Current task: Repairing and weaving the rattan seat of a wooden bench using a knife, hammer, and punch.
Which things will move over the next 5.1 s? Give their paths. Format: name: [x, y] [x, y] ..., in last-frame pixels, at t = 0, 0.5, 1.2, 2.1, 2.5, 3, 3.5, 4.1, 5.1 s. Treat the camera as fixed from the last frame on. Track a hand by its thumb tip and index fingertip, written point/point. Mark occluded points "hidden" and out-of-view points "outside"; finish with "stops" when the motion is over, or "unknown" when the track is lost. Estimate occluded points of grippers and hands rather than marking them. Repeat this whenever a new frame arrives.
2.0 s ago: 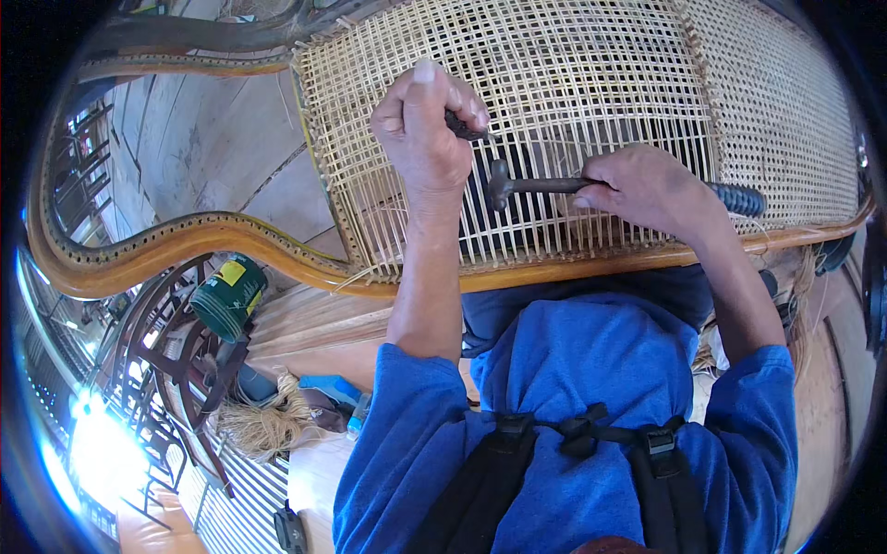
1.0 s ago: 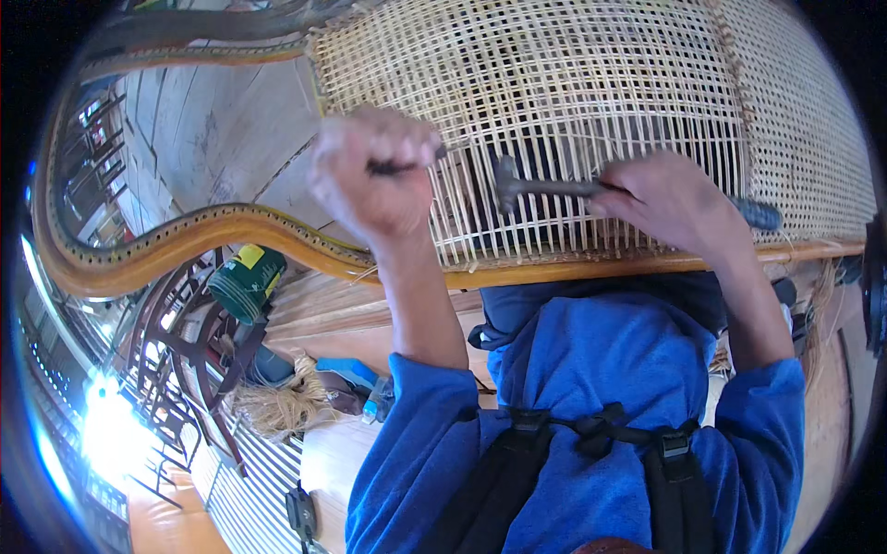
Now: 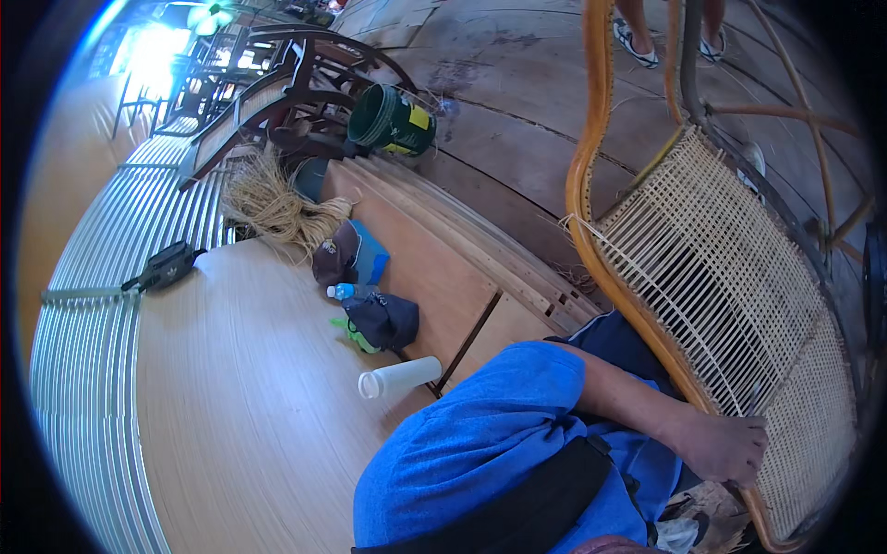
knife with dark handle: hidden [762, 454] [790, 413] [795, 403] [788, 360] [757, 361] [746, 343] [736, 312] [752, 382]
left hand: [723, 490]/[731, 478] [713, 514]/[722, 518] [694, 336]/[710, 309] [718, 343]/[728, 310] [711, 320]/[720, 300] [726, 315]/[728, 299] [691, 307]/[700, 287] [665, 347]/[672, 341] [727, 334]/[737, 322]
right hand: [706, 480]/[703, 472] [747, 459]/[745, 447] [783, 413]/[785, 410] [798, 398]/[797, 407] [777, 381]/[786, 362] [757, 375]/[759, 361] [753, 346]/[750, 359] [744, 314]/[741, 323] [769, 366]/[763, 381]

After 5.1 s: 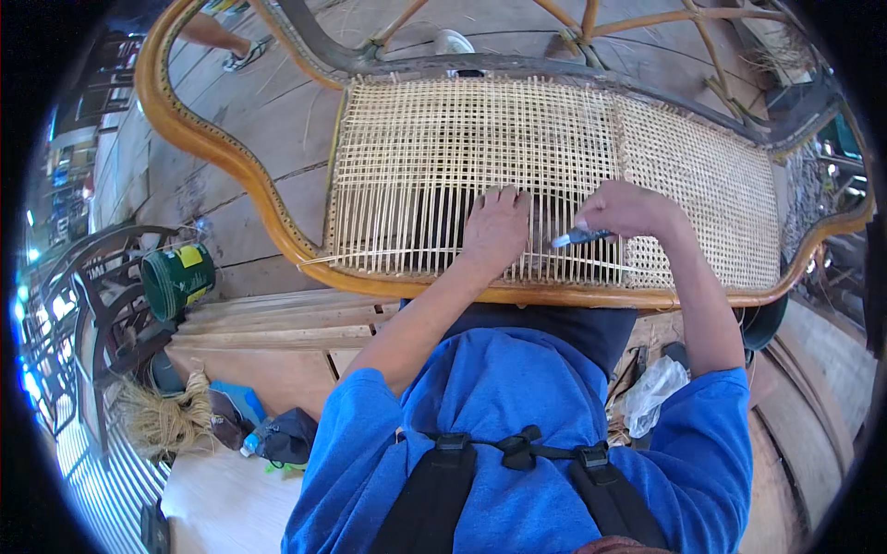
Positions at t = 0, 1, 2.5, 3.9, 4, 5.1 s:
knife with dark handle: [582, 237] [651, 167] [626, 203] [548, 195] [549, 192] [551, 227]
left hand: [521, 219]/[523, 200] [593, 243]/[595, 216] [568, 325]/[573, 317] [571, 332]/[562, 322] [570, 333]/[562, 323] [444, 188]/[445, 182]
right hand: [586, 209]/[594, 225] [646, 195]/[662, 192] [638, 195]/[652, 207] [566, 204]/[581, 212] [564, 188]/[578, 197] [566, 234]/[568, 237]

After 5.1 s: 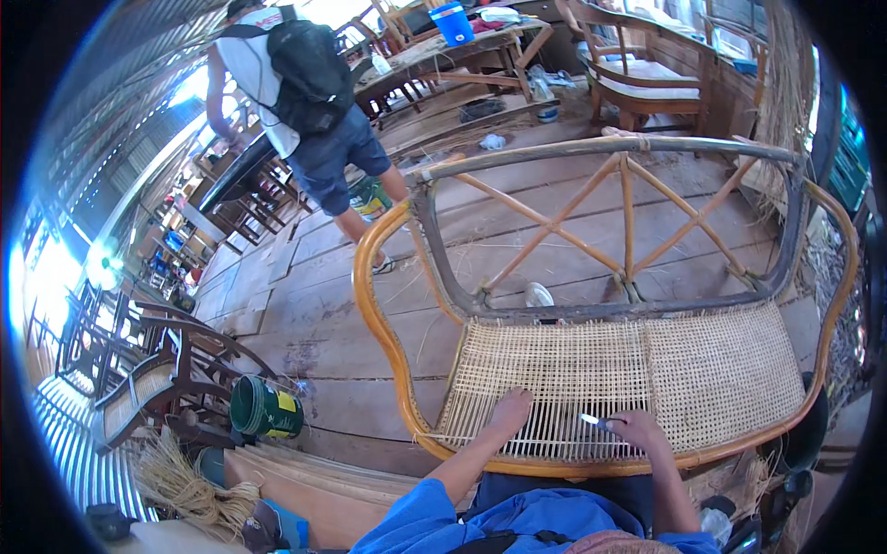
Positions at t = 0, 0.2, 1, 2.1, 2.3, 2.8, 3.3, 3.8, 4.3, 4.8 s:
knife with dark handle: [599, 422] [600, 417] [629, 436] hidden hidden [682, 520] stops
black-handled scissors: hidden hidden hidden hidden hidden outside outside [670, 513] [675, 458] [673, 465]
left hand: [526, 403]/[528, 400] [532, 414]/[532, 405] [546, 444]/[542, 432] [589, 398]/[579, 374] [583, 398]/[575, 376] [575, 392]/[567, 368] [581, 391]/[578, 373] [675, 382]/[674, 381] [670, 400]/[668, 396] [669, 400]/[664, 398]
right hand: [609, 425]/[612, 429] [601, 406]/[611, 412] [626, 457]/[623, 452] [679, 500]/[687, 485] [665, 540]/[671, 532] outside outside [679, 481]/[666, 497] [657, 413]/[657, 432] [654, 415]/[653, 427]

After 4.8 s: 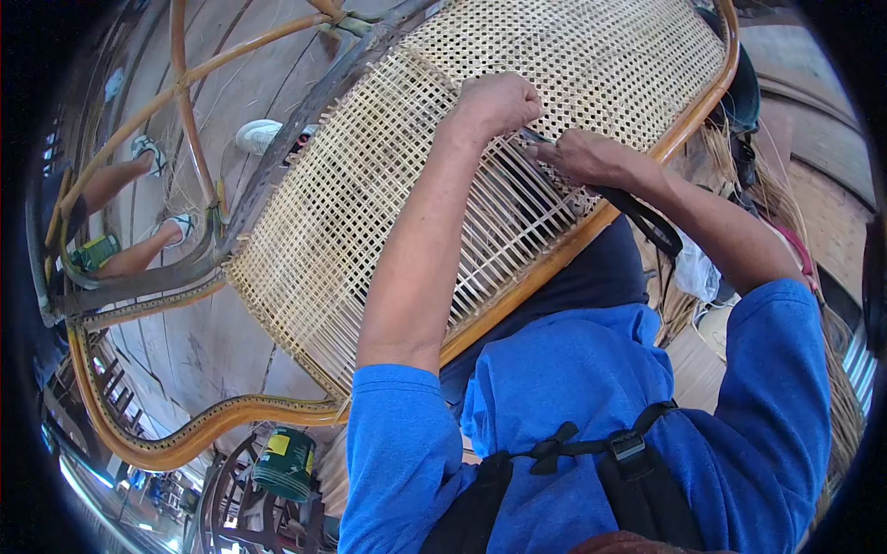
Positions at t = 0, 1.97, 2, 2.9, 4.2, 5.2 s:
black-handled scissors: [610, 191] [660, 297] stops
long thin rattan strand: hidden [671, 140] [671, 141] [564, 245] stops
left hand: [537, 116]/[525, 114] [320, 371]/[314, 366] [325, 373]/[320, 368] [497, 141]/[489, 134] [479, 127]/[470, 126] [513, 137]/[512, 140]
right hand: [535, 155]/[544, 162] [771, 139]/[766, 138] [772, 139]/[767, 140] [525, 140]/[511, 124] [671, 152]/[668, 144] [555, 153]/[552, 154]

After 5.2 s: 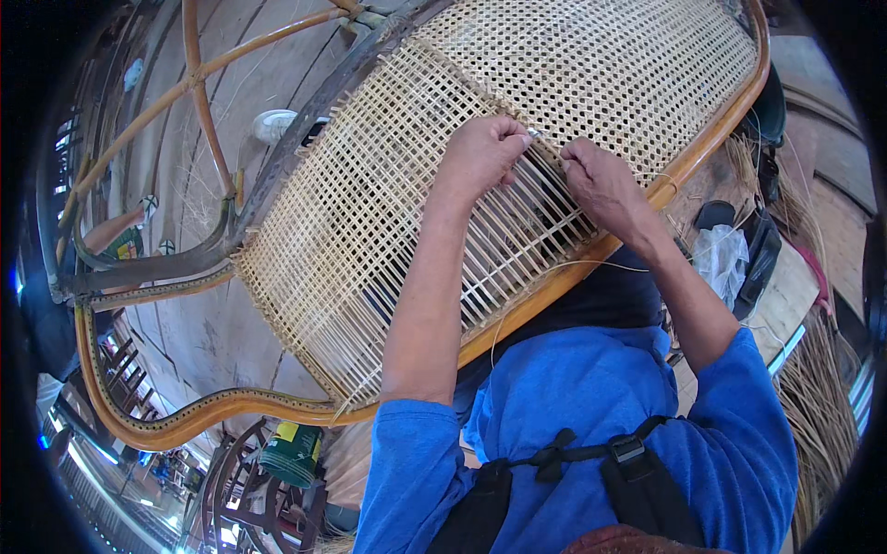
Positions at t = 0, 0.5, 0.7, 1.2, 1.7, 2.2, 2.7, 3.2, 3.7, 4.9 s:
wooden stick with white glue tip: [550, 148] [556, 151] [555, 145] [552, 152] [729, 174] hidden hidden hidden hidden hidden
left hand: [528, 142]/[527, 145] [526, 142]/[525, 149] [526, 141]/[523, 148] [523, 142]/[519, 144] [503, 138]/[496, 147] [501, 144]/[501, 154] [510, 141]/[514, 147] [505, 144]/[493, 138] [511, 140]/[502, 138] [538, 232]/[526, 206]
right hand: [570, 160]/[568, 160] [578, 162]/[574, 153] [578, 159]/[575, 150] [575, 162]/[572, 163] [731, 196]/[730, 185] [692, 181]/[691, 158] [549, 135]/[530, 124] [544, 149]/[520, 129] [552, 135]/[533, 111] [728, 190]/[716, 186]

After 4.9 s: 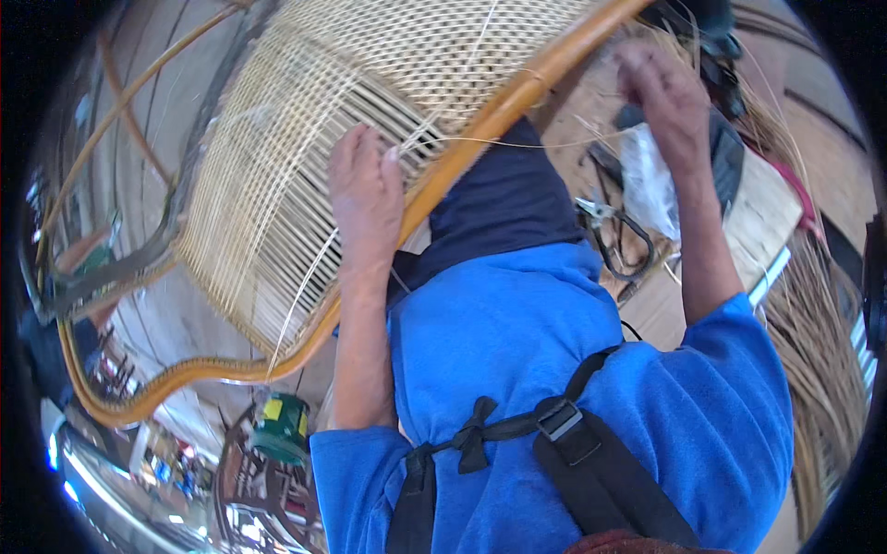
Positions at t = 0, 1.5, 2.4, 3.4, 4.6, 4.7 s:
dark metal punch: hidden [401, 11] [339, 32] hidden hidden hidden
long thin rattan strand: [520, 145] hidden hidden [390, 218] [334, 235] [333, 232]
left hand: [392, 155]/[376, 132] [409, 105]/[375, 83] [414, 91]/[375, 70] [384, 230]/[392, 244] [269, 371]/[267, 368] [273, 396]/[274, 392]
right hand: [624, 64]/[612, 65] outside outside/[307, 0] [394, 188]/[387, 195] outside outside

